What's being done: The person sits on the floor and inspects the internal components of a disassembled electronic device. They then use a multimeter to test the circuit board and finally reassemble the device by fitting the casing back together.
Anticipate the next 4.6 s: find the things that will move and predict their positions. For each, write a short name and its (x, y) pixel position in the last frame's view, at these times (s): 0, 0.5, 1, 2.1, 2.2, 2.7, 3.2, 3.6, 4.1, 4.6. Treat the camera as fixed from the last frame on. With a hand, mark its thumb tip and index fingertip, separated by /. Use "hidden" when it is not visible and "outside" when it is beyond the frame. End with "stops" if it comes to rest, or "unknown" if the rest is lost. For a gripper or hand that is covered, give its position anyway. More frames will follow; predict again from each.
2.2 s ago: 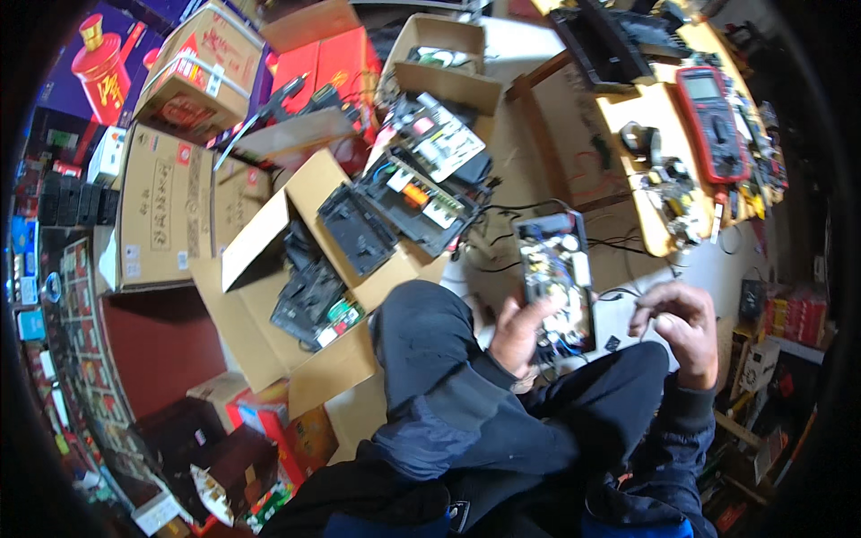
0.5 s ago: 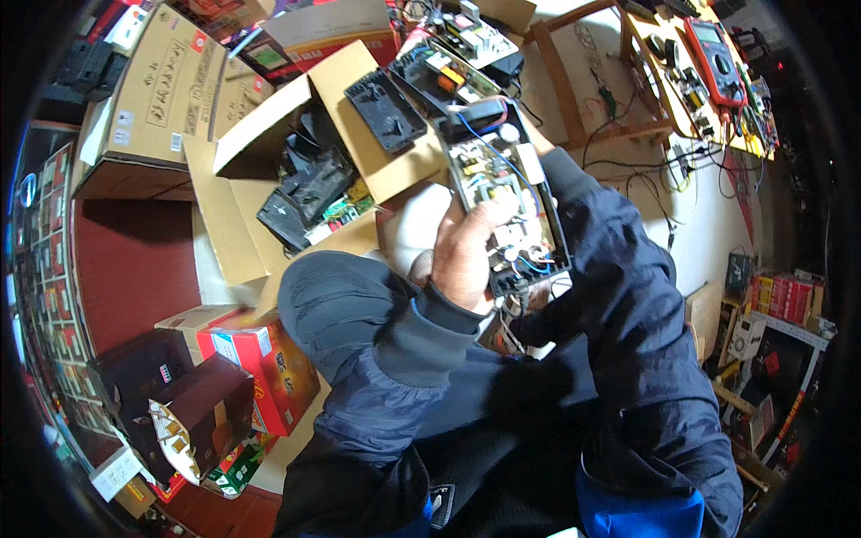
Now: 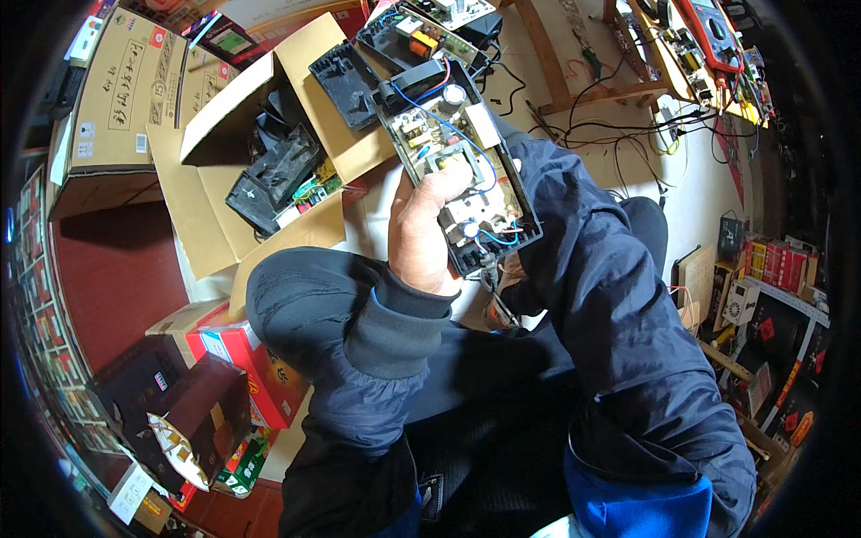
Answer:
open black charger with circuit board and cord: (456, 167) (467, 165) (495, 178) (526, 191) (526, 191) (544, 206) (559, 211) (554, 196) (536, 175) (484, 204)
black plastic casing half: (390, 46) (391, 50) (394, 35) (447, 26) (486, 13) (487, 43) (371, 86) (355, 75) stops
left hand: (450, 170)/(472, 143) (472, 176)/(479, 144) (500, 188)/(507, 159) (531, 201)/(536, 173) (530, 197)/(537, 176) (546, 218)/(556, 199) (561, 225)/(575, 202) (559, 211)/(569, 183) (541, 188)/(552, 159) (493, 212)/(495, 186)
right hand: (448, 146)/(447, 141) (422, 131)/(413, 122) (443, 62)/(440, 58) (497, 49)/(495, 49) (530, 45)/(525, 44) (531, 73)/(527, 70) (422, 91)/(421, 90) (443, 91)/(436, 89) (531, 123)/(518, 119) (604, 83)/(585, 71)

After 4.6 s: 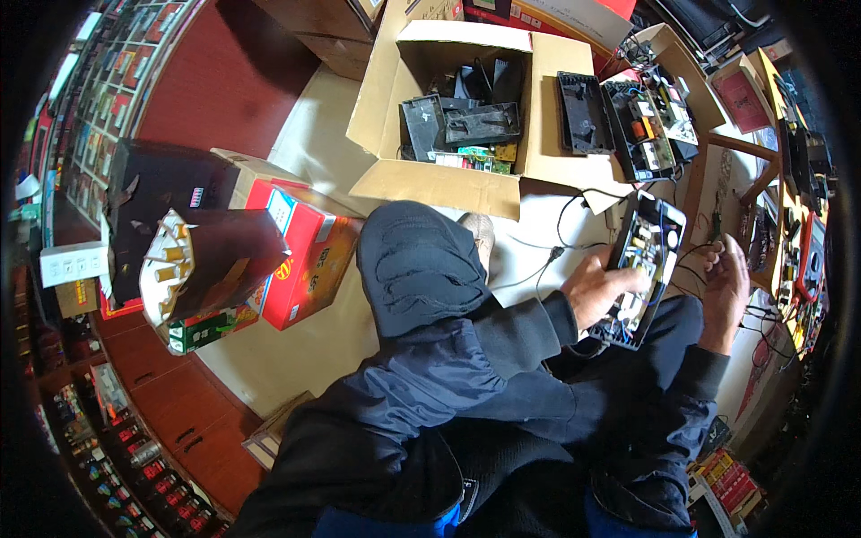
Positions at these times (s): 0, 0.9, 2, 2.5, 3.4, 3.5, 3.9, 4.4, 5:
open black charger with circuit board and cord: (639, 270) hidden hidden (645, 258) (640, 250) (651, 253) (671, 254) (677, 274) (678, 274)
black plastic cover with white mark: (422, 126) (422, 122) (429, 104) (429, 104) hidden hidden hidden hidden hidden
black vented charger lid: (482, 124) (482, 124) (494, 124) (536, 88) (706, 277) (708, 278) (696, 297) (707, 322) (714, 331)
left hand: (648, 279)/(649, 263) (647, 280)/(653, 263) (646, 296)/(646, 273) (643, 270)/(635, 273) (644, 251)/(657, 237) (655, 261)/(668, 233) (670, 250)/(679, 243) (677, 272)/(687, 265) (678, 269)/(688, 261)
right hand: (734, 249)/(727, 232) (440, 94)/(435, 89) (501, 123)/(496, 88) (566, 111)/(560, 51) (680, 324)/(732, 308) (684, 323)/(733, 309) (674, 338)/(723, 323) (691, 360)/(737, 347) (696, 369)/(744, 355)

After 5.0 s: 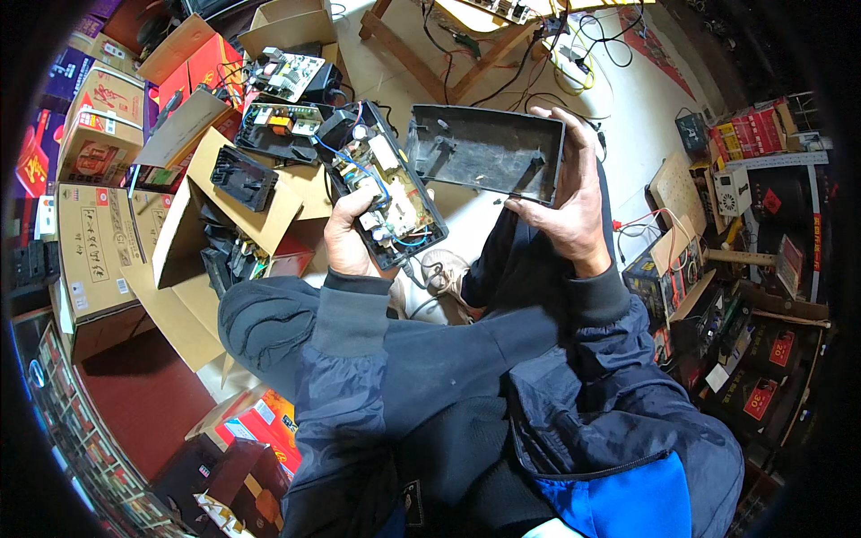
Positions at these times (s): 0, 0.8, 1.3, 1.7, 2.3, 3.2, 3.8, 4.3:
open black charger with circuit board and cord: (381, 186) (384, 185) (405, 190) (410, 193) (414, 193) stops
black vented charger lid: (484, 152) (514, 162) (533, 153) (518, 148) (505, 152) (499, 156) (455, 176) (474, 171)
left hand: (362, 193)/(384, 157) (375, 190)/(397, 157) (399, 191)/(414, 159) (361, 173)/(415, 153) (360, 174)/(411, 155) (365, 176)/(413, 155) (372, 178)/(417, 159) (364, 176)/(415, 158)
right hand: (509, 205)/(554, 108) (531, 138)/(493, 136) (569, 122)/(494, 118) (562, 117)/(487, 116) (546, 118)/(472, 120) (539, 125)/(467, 130) (442, 178)/(463, 118) (479, 155)/(464, 120)

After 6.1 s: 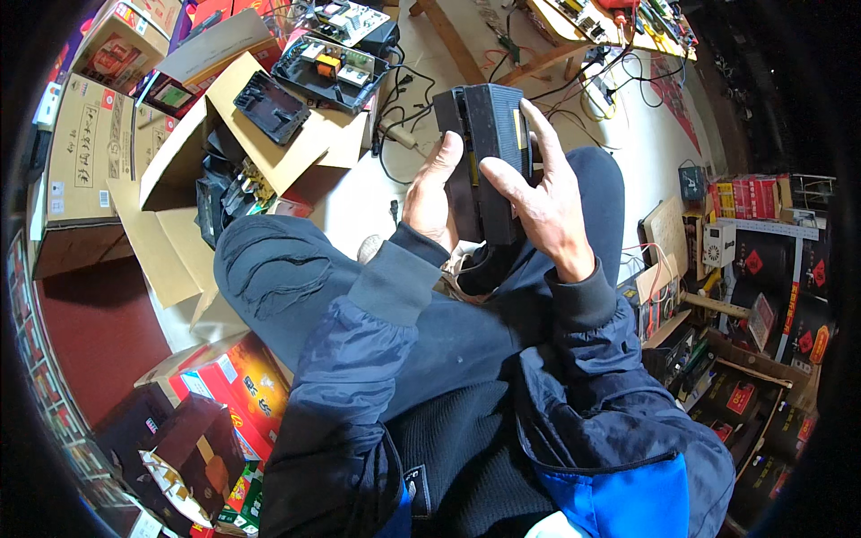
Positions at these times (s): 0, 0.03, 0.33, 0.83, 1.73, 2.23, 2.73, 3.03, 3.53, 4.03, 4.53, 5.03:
open black charger with circuit board and cord: (457, 165) (457, 166) (458, 164) (462, 167) (464, 165) (447, 166) (429, 165) (432, 160) (438, 153) stops
black vented charger lid: hidden hidden (498, 161) (497, 162) (492, 161) (474, 157) (465, 159) (468, 154) (473, 146) (552, 133) (603, 153) (602, 155)
left hand: (441, 134)/(484, 134) (441, 134)/(484, 133) (441, 134)/(481, 135) (455, 137)/(478, 129) (454, 132)/(468, 129) (432, 130)/(462, 131) (412, 126)/(443, 126) (417, 125)/(450, 123) (424, 124)/(454, 126) (395, 122)/(442, 116) stops

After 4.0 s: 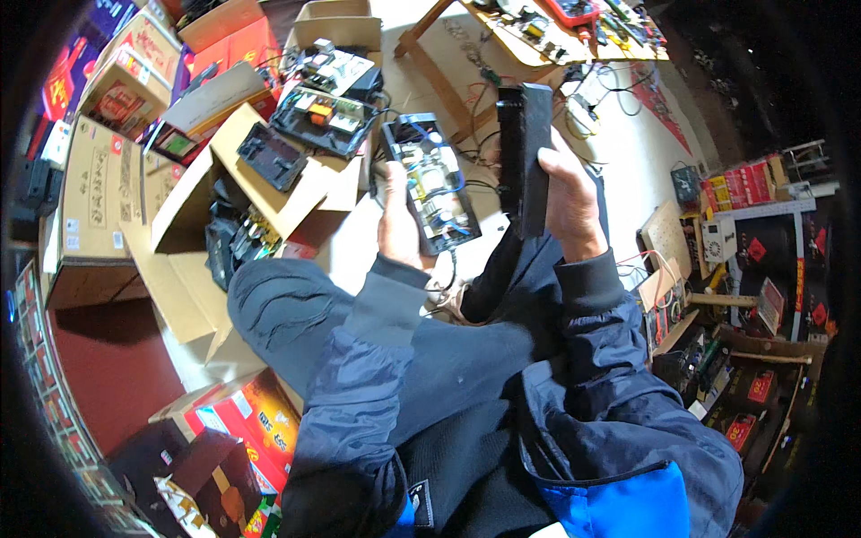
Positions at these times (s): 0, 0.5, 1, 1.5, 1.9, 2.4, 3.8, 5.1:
open black charger with circuit board and cord: (430, 183) (428, 187) (427, 187) (436, 189) (444, 195) (441, 198) (442, 196) (457, 192)
black vented charger lid: (525, 159) (575, 170) (574, 171) (581, 141) (492, 188) (481, 184) (472, 180) (497, 176)
left hand: (383, 165)/(426, 155) (378, 165)/(429, 151) (378, 166)/(429, 153) (386, 168)/(438, 157) (412, 167)/(465, 162) (420, 170)/(468, 162) (415, 169)/(463, 168) (420, 167)/(449, 164)
right hand: (539, 154)/(509, 117) (645, 181)/(563, 120) (626, 186)/(565, 116) (583, 187)/(586, 125) (519, 231)/(462, 230) (510, 226)/(449, 224) (476, 203)/(487, 142) (518, 185)/(498, 146)

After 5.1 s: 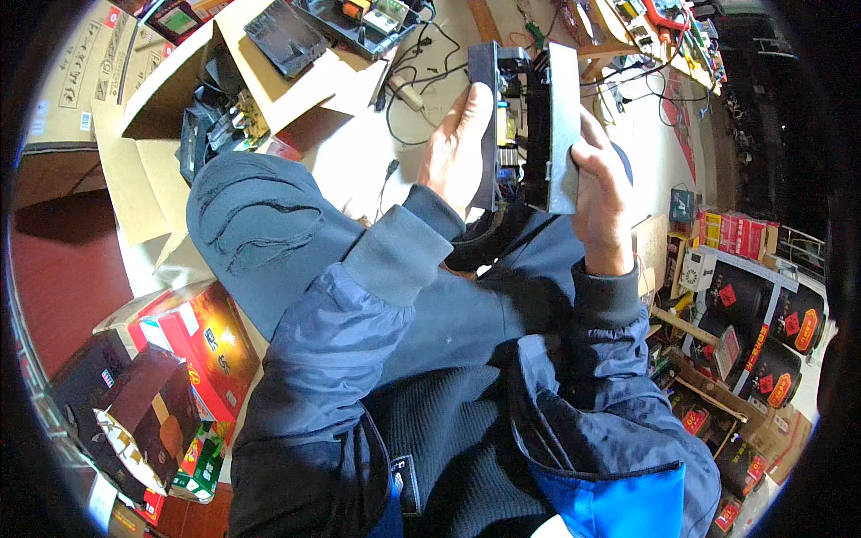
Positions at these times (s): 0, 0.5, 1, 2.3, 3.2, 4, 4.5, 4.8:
open black charger with circuit board and cord: (498, 129) (487, 120) (481, 116) (486, 130) (486, 133) (482, 121) stops
black vented charger lid: (553, 128) (560, 122) (574, 123) (536, 127) (535, 128) (566, 122) (581, 129) (616, 154)
left hand: (470, 88)/(494, 97) (448, 79)/(490, 91) (424, 75)/(492, 80) (474, 96)/(508, 102) (476, 98)/(492, 90) (430, 79)/(485, 89) (420, 73)/(484, 75) (412, 73)/(496, 77)
right hand: (578, 147)/(560, 99) (588, 141)/(565, 97) (611, 149)/(576, 102) (532, 158)/(568, 93) (537, 160)/(565, 93) (589, 144)/(581, 92) (614, 157)/(598, 98) (677, 183)/(606, 112)

